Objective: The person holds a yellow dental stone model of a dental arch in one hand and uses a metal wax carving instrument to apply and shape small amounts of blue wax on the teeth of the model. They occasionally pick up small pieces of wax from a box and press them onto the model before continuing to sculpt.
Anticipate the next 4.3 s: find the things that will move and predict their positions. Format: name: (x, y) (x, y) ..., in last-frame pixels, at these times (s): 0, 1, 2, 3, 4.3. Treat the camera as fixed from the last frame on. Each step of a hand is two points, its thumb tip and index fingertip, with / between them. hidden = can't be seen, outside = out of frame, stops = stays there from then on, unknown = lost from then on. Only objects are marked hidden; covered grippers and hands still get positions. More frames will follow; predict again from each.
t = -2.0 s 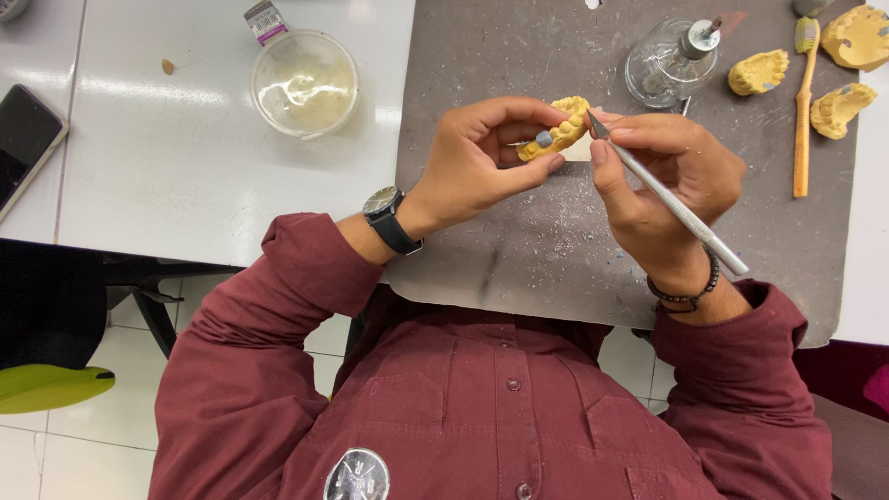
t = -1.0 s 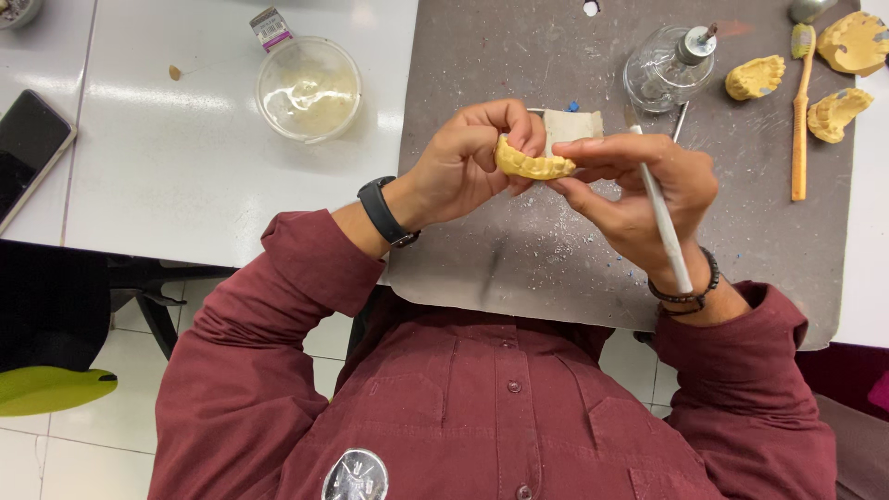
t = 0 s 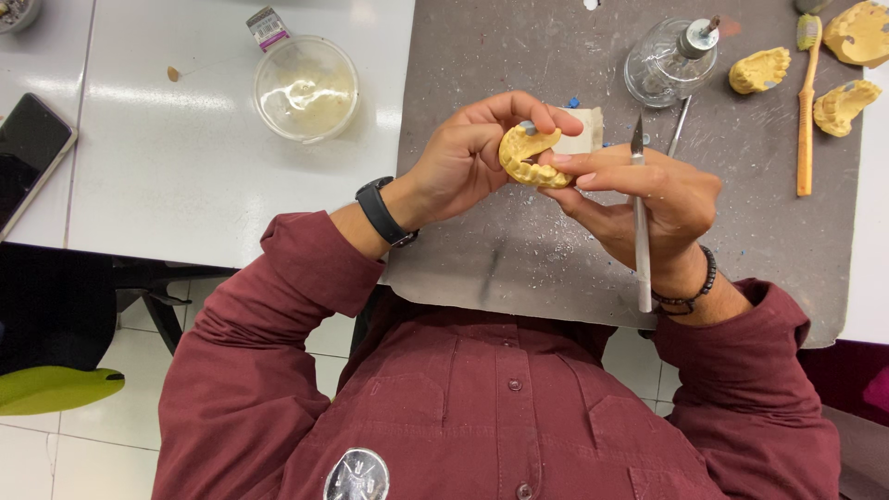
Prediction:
metal wax carving knife: (640, 215) (618, 213) (615, 209) stops
left hand: (509, 144)/(546, 126) (503, 143)/(546, 103) (505, 138)/(544, 105) (504, 141)/(551, 97) (503, 140)/(553, 96)

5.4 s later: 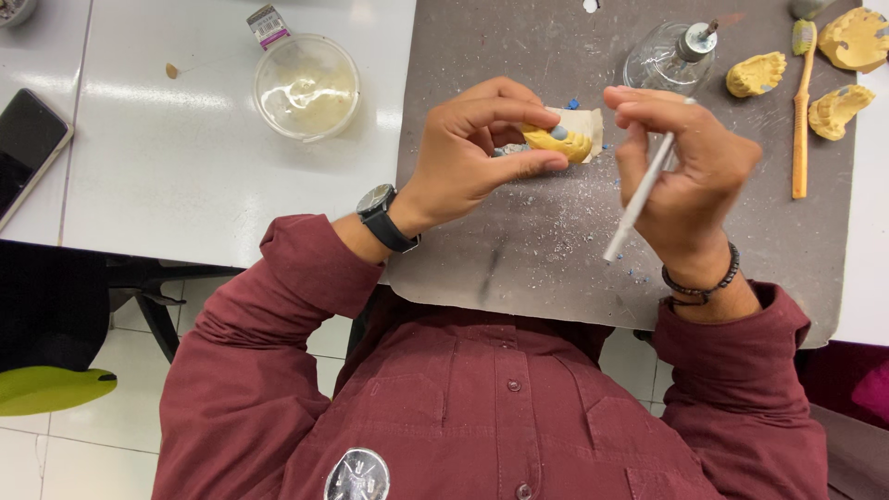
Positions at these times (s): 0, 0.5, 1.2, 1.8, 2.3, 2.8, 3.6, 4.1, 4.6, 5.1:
yellow dental arch model with blue wax: (560, 142) (558, 99) (559, 106) stops
metal wax carving knife: (647, 183) (669, 199) (634, 226) (629, 224) (628, 224) (626, 224) (646, 228) (628, 230) stops
left hand: (551, 163)/(555, 122) (543, 149)/(536, 138) (538, 151)/(541, 128) (538, 152)/(540, 132) stops
right hand: (624, 114)/(629, 99) (599, 156)/(610, 138) (565, 167)/(584, 171) (558, 165)/(578, 163) (557, 165)/(576, 160) (556, 167)/(575, 162) (574, 172)/(599, 162) (558, 170)/(579, 168) stops

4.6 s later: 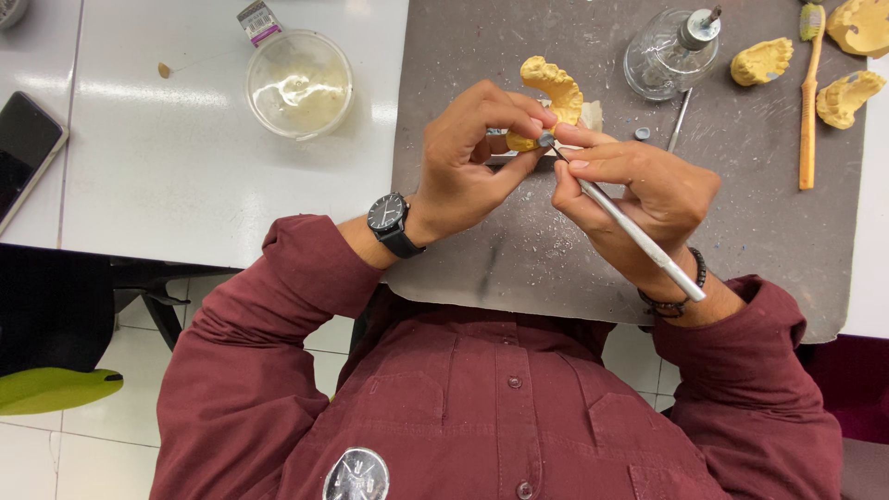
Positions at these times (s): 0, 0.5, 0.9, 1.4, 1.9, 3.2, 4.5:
metal wax carving knife: (626, 222) (627, 225) (628, 226) (648, 209) (637, 211) (631, 208) (620, 209)
right hand: (554, 163)/(574, 157) (555, 165)/(577, 160) (561, 164)/(577, 166) (576, 151)/(593, 146) (566, 153)/(580, 152) (562, 152)/(575, 152) (554, 161)/(562, 154)

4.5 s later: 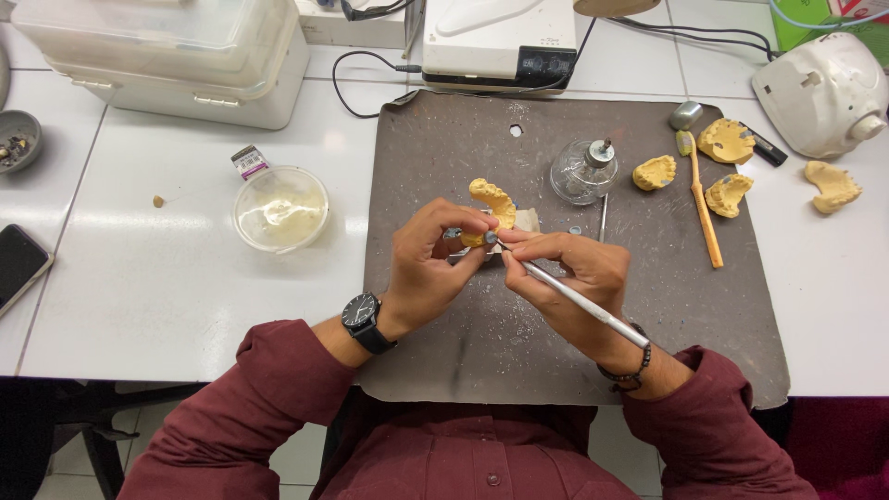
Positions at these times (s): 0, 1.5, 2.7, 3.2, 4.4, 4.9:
yellow dental arch model with blue wax: (495, 210) (496, 207) (498, 230) (494, 220) (499, 208) (499, 208)
metal wax carving knife: (571, 294) (574, 295) (612, 270) (614, 269) (584, 295) (584, 295)
left hand: (486, 244)/(485, 223) (488, 244)/(487, 222) (505, 255)/(506, 207) (499, 243)/(492, 195) (493, 247)/(488, 214) (492, 249)/(489, 213)
right hand: (508, 257)/(514, 251) (508, 254)/(515, 252) (539, 236)/(551, 227) (543, 236)/(553, 229) (512, 259)/(520, 254) (510, 260)/(521, 255)

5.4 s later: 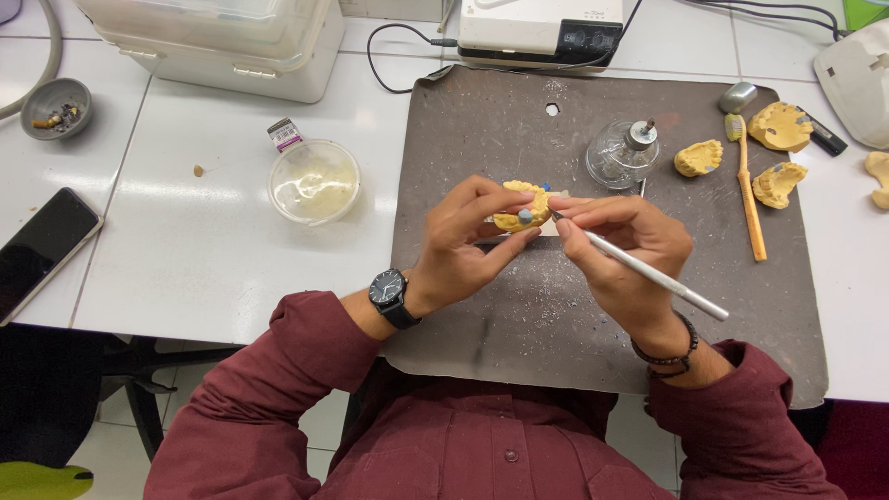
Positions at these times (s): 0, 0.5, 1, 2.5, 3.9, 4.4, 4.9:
yellow dental arch model with blue wax: (524, 207) (525, 191) (528, 189) (528, 191) (538, 208) (534, 197) (534, 224)
metal wax carving knife: (638, 264) (624, 280) (601, 294) (600, 294) (641, 278) (660, 296) (623, 284)
left hand: (530, 236)/(534, 193) (525, 230)/(514, 183) (521, 232)/(514, 192) (520, 230)/(513, 199) (525, 230)/(502, 156) (513, 195)/(541, 164) (521, 222)/(562, 199)
right hand: (565, 224)/(576, 218) (552, 240)/(565, 231) (534, 246)/(545, 235) (532, 245)/(545, 236) (549, 232)/(570, 203) (622, 232)/(586, 206) (575, 235)/(595, 218)

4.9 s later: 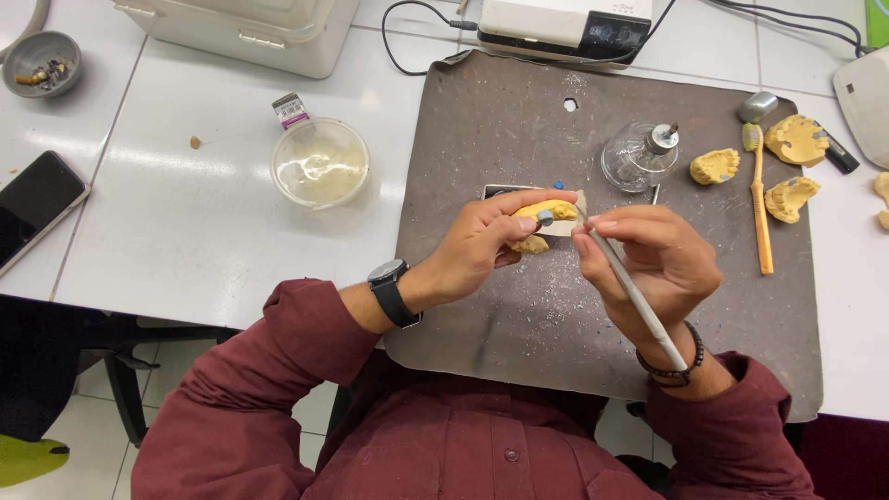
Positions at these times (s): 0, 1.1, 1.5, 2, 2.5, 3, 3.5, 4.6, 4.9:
yellow dental arch model with blue wax: (542, 222) (546, 229) (534, 243) (531, 246) (532, 246) (529, 247) (530, 247) (529, 243) (530, 238)
metal wax carving knife: (629, 289) (652, 294) (629, 328) (623, 342) (621, 341) (619, 341) (619, 344) (634, 343) (651, 314)
left hand: (529, 219)/(571, 198) (557, 275)/(564, 189) (544, 264)/(566, 204) (535, 260)/(567, 211) (533, 262)/(566, 213) (532, 263)/(563, 214) (532, 263)/(564, 213) (539, 258)/(562, 213) (523, 204)/(560, 220)
right hand: (583, 236)/(606, 220) (588, 246)/(607, 237) (566, 273)/(588, 267) (558, 285)/(581, 280) (555, 282)/(579, 279) (552, 285)/(575, 280) (555, 284)/(575, 279) (568, 283)/(591, 275) (595, 253)/(616, 247)

